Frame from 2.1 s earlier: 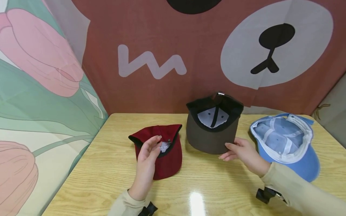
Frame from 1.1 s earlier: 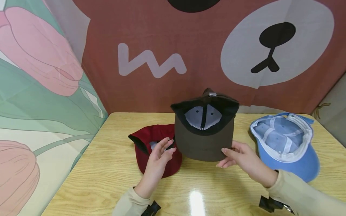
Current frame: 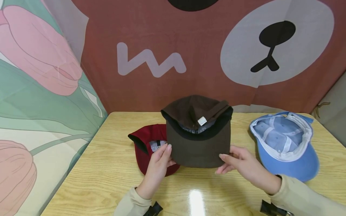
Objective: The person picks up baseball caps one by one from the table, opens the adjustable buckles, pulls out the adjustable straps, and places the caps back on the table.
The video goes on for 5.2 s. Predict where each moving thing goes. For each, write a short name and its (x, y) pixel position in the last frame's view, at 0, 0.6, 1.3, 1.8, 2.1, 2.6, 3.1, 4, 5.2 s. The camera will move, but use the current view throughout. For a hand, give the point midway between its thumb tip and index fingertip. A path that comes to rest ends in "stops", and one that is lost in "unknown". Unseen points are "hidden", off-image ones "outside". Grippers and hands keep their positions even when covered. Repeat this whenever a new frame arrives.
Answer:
dark brown baseball cap: (197, 131) (194, 131) (193, 133) (196, 133) (198, 132) (200, 132) (204, 132) (228, 136) (226, 156)
left hand: (176, 146) (177, 148) (178, 149) (181, 153) (184, 154) (185, 153) (187, 154) (194, 147) (213, 135)
right hand: (219, 156) (218, 158) (226, 120) (222, 119) (229, 109) (227, 109) (226, 121) (241, 100) (220, 124)

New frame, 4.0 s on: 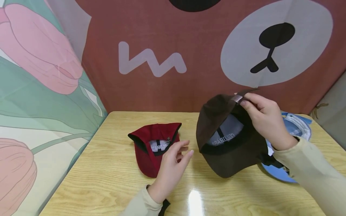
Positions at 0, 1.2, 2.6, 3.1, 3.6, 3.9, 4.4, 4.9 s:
dark brown baseball cap: (228, 136) (226, 155) (219, 162) (202, 156) (203, 154) (202, 154) (203, 155) (205, 155)
left hand: (194, 147) (213, 134) (208, 144) (200, 126) stops
right hand: (241, 100) (220, 124) (213, 124) (214, 129) (215, 122) (216, 125) (216, 125) (220, 125)

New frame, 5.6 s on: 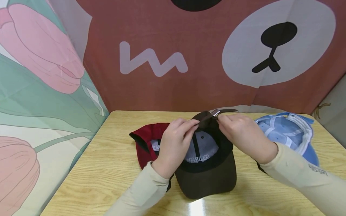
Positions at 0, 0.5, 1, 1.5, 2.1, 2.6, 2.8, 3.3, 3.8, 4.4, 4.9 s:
right hand: (223, 125) (223, 126) (225, 124) (225, 123) (226, 122) (226, 121) (227, 120) (228, 122) (229, 121) stops

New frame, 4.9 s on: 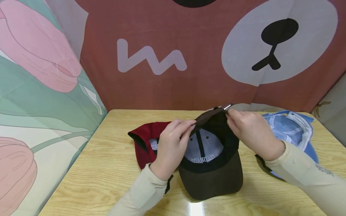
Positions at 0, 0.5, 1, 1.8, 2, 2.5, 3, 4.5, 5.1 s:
dark brown baseball cap: (210, 154) (211, 152) (210, 146) (212, 140) (211, 135) (212, 121) (210, 119) (201, 125) (200, 124)
left hand: (197, 125) (196, 125) (191, 121) (195, 127) (199, 131) (196, 128) (183, 124) (175, 125) (173, 124)
right hand: (231, 120) (231, 117) (234, 113) (234, 108) (234, 107) (238, 101) (242, 100) (238, 112) (239, 111)

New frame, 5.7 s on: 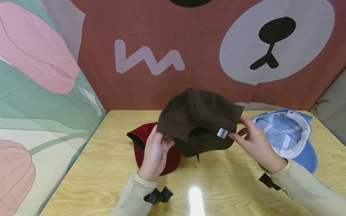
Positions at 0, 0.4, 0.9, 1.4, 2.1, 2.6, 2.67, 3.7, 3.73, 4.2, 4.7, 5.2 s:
dark brown baseball cap: (199, 122) (199, 121) (200, 122) (204, 124) (208, 126) (204, 126) (204, 126) (201, 126) stops
right hand: (233, 126) (229, 135) (227, 147) (227, 150) (223, 148) (215, 143) (215, 142) (210, 141) (210, 141) (221, 143) (238, 145) (251, 147)

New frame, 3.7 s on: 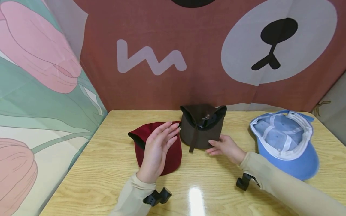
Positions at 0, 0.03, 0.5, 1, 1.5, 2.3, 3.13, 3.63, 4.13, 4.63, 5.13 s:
light blue baseball cap: (285, 142) (285, 142) (285, 142) (285, 142) (285, 142) (285, 142) (285, 142) (285, 142) (290, 138) (294, 134) (286, 126)
left hand: (171, 125) (171, 125) (171, 126) (171, 126) (172, 126) (179, 131) (184, 135) (184, 136) (185, 136) stops
right hand: (211, 142) (211, 142) (222, 143) (239, 146) (252, 147) (276, 149) (303, 148) (316, 148) unknown

